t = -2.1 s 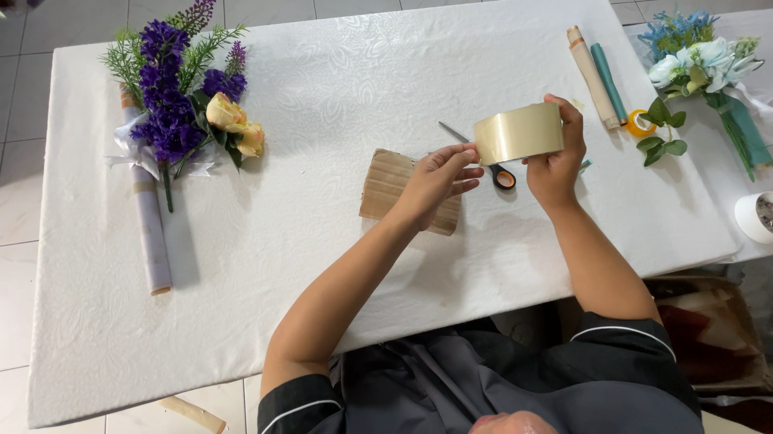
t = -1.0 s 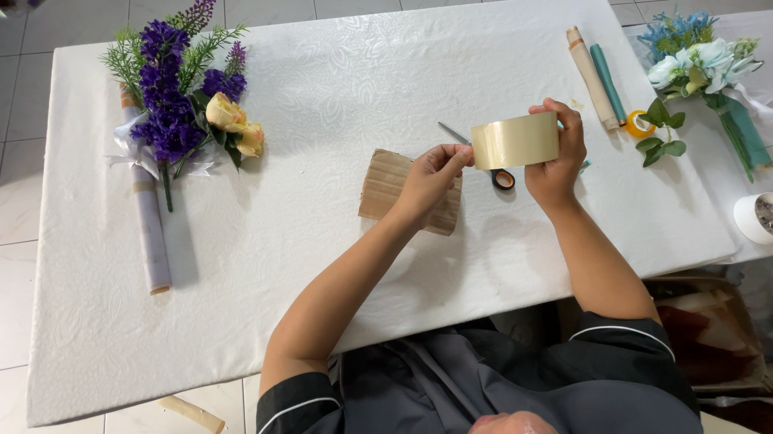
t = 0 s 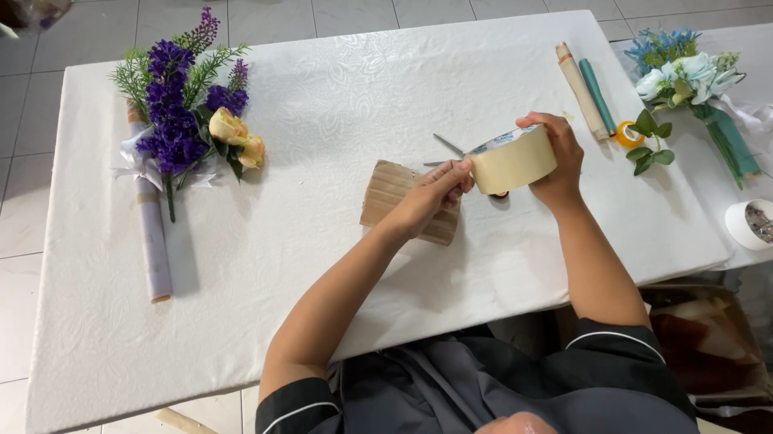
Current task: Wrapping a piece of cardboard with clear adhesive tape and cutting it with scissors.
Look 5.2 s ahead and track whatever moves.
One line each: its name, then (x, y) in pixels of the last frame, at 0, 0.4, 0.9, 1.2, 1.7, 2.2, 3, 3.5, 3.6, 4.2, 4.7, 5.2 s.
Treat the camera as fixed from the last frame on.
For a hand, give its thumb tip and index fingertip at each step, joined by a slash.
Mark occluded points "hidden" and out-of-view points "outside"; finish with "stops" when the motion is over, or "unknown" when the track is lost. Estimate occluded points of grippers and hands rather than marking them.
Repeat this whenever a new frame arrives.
wide roll of clear packing tape: (512, 159) (516, 162) (523, 164) (523, 165) (512, 166) (512, 166) (525, 136) (512, 141) (503, 153) (449, 194) (447, 238) (465, 252)
left hand: (466, 162)/(471, 184) (466, 167)/(466, 178) (471, 175)/(470, 183) (470, 179)/(468, 191) (467, 173)/(465, 179) (469, 172)/(469, 169) (465, 164)/(465, 163) (474, 169)/(473, 155) (458, 188)/(460, 171) (375, 226)/(375, 216) (366, 208)/(365, 210) (355, 189)/(353, 193)
right hand: (510, 145)/(535, 119) (522, 145)/(544, 126) (528, 138)/(543, 129) (527, 136)/(540, 130) (515, 146)/(536, 135) (523, 142)/(538, 135) (542, 115)/(549, 108) (521, 127)/(519, 114) (508, 140)/(502, 126) (475, 192)/(446, 158) (460, 257)/(478, 216) (465, 262)/(467, 235)

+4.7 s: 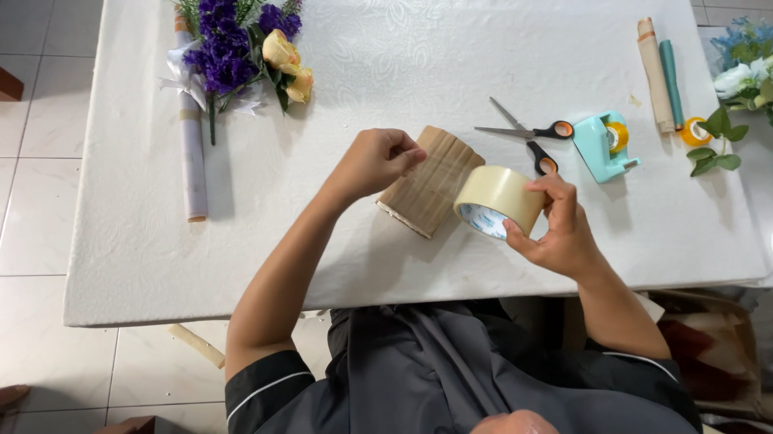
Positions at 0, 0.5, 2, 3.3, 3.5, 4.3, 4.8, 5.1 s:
wide roll of clear packing tape: (498, 204) (515, 221) (509, 225) stops
folded brown cardboard piece: (430, 181) (430, 181) (430, 181) (433, 181) (431, 181) (437, 183) (445, 179) (445, 180)
left hand: (422, 158)/(419, 161) (409, 138)/(405, 142) (411, 143)/(408, 147) (413, 147)/(407, 148) (410, 142)/(407, 149) (412, 134)/(404, 133) (472, 225)/(432, 155) (466, 239)/(432, 151)
right hand: (506, 225)/(537, 186) (511, 231)/(521, 203) (499, 236)/(512, 210) stops

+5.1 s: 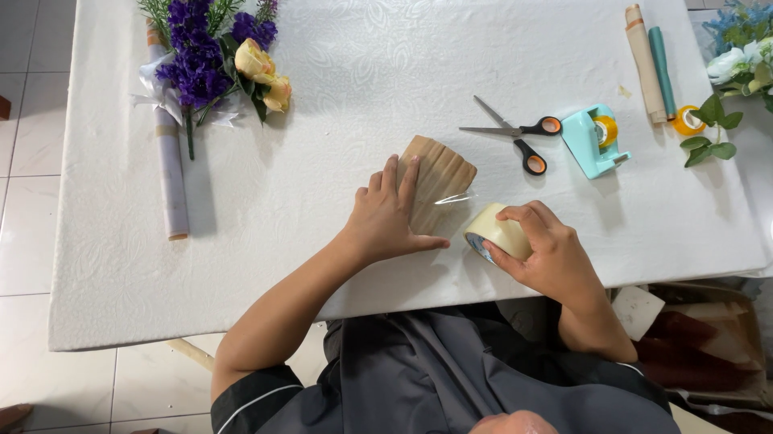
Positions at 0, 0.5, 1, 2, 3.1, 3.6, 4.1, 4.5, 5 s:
wide roll of clear packing tape: (498, 234) (497, 233) (497, 233) (501, 236) (498, 217) (490, 205) (484, 200) (493, 212) (485, 203)
folded brown cardboard piece: (429, 187) (428, 184) (429, 188) (433, 183) (429, 159) (430, 153) (412, 136) (406, 131) (408, 129)
left hand: (451, 247)/(413, 158) (443, 232)/(406, 164) (442, 267)/(407, 164) (428, 244)/(414, 160) (434, 213)/(404, 136) (430, 191)/(403, 135) (414, 192)/(388, 114) (401, 192)/(393, 113) (404, 189)/(377, 103)
right hand: (489, 244)/(500, 216) (489, 244)/(499, 216) (489, 246)/(502, 216) (490, 248)/(504, 220) (503, 243)/(503, 192) (495, 231)/(503, 185) (492, 222)/(496, 177) (493, 238)/(500, 190) (487, 229)/(492, 183)

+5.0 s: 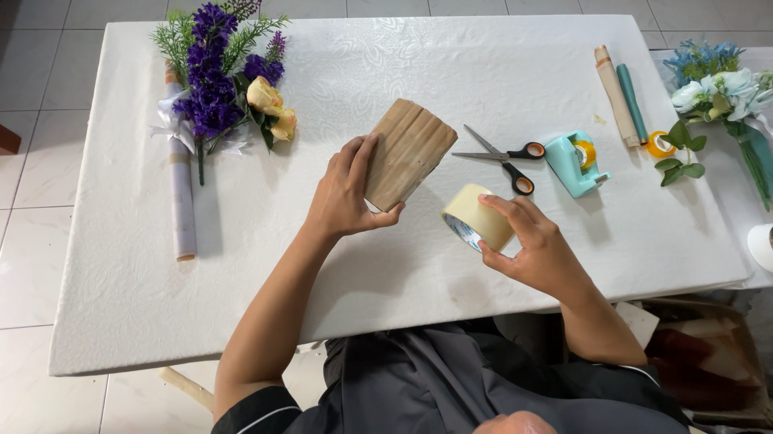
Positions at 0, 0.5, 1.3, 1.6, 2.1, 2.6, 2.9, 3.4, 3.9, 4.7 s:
wide roll of clear packing tape: (478, 218) (459, 212) (446, 204) (440, 199) (419, 176) (419, 176) (422, 175) (420, 199) (420, 221) (420, 219)
folded brown cardboard piece: (406, 154) (412, 164) (421, 167) (416, 161) (380, 139) (379, 140) (377, 141) (358, 137) (343, 130) (353, 134)
left hand: (403, 209)/(377, 131) (404, 200)/(384, 149) (415, 209)/(391, 156) (413, 190)/(391, 158) (387, 159)/(349, 132) (387, 158)/(359, 139) (381, 154)/(356, 139) (357, 145)/(331, 133) (321, 127)/(303, 123) (321, 131)/(312, 133)
right hand: (482, 243)/(484, 199) (463, 234)/(458, 192) (446, 224)/(449, 177) (435, 227)/(444, 166) (419, 218)/(444, 177) (417, 218)/(438, 175) (422, 217)/(447, 171) (424, 235)/(434, 200) (420, 244)/(422, 215) (417, 238)/(424, 212)

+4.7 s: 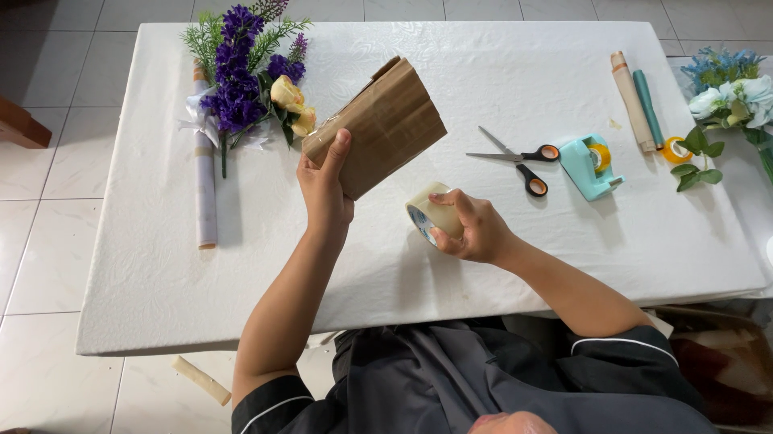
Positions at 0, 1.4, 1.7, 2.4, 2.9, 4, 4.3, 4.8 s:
wide roll of clear packing tape: (435, 215) (447, 215) (447, 212) (455, 204) (464, 209) (457, 202) (446, 198) (432, 202)
folded brown cardboard piece: (376, 128) (427, 154) (433, 158) (419, 159) (396, 143) (420, 156) (406, 147) (386, 136)
left hand: (346, 123)/(336, 125) (391, 184)/(352, 118) (415, 204)/(392, 134) (396, 175)/(396, 160) (374, 159)/(380, 153) (408, 176)/(389, 155) (392, 161)/(381, 151) (369, 158)/(370, 151)
right hand: (432, 233)/(439, 207) (442, 218)/(453, 195) (444, 221)/(453, 196) (449, 223)/(463, 184) (458, 231)/(478, 193) (449, 225)/(472, 191) (445, 222)/(463, 186) (438, 237)/(449, 190)

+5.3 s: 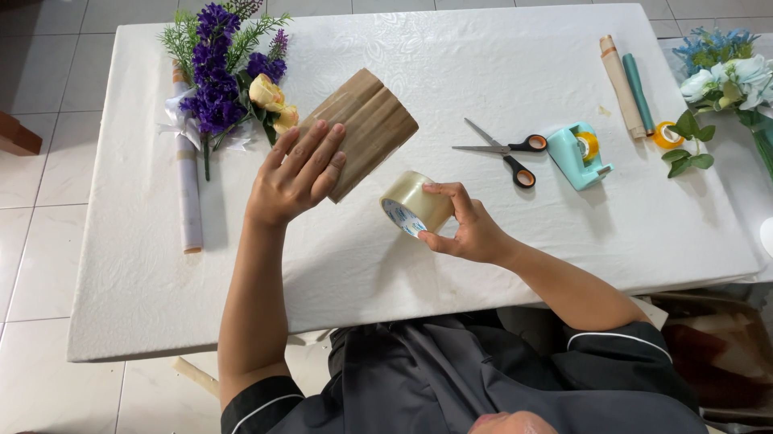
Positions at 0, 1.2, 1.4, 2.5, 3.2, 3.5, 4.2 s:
wide roll of clear packing tape: (417, 205) (392, 181) (408, 167) (446, 180) (452, 185) (451, 183) (454, 189)
folded brown cardboard piece: (354, 133) (361, 121) (371, 93) (439, 83) (450, 92) stops
black and orange scissors: (505, 149) (505, 150) (503, 151) (526, 143) (506, 147) (507, 149) (512, 156)
left hand: (339, 160)/(343, 156) (352, 158)/(358, 151) (353, 122)/(358, 122) (395, 103)/(416, 103) (407, 106)/(428, 112) stops
right hand: (422, 241)/(430, 191) (527, 171)/(526, 143) (522, 177)/(522, 142) (573, 166)/(532, 133) (556, 168)/(539, 144) (557, 168)/(550, 145) (559, 170)/(528, 151)

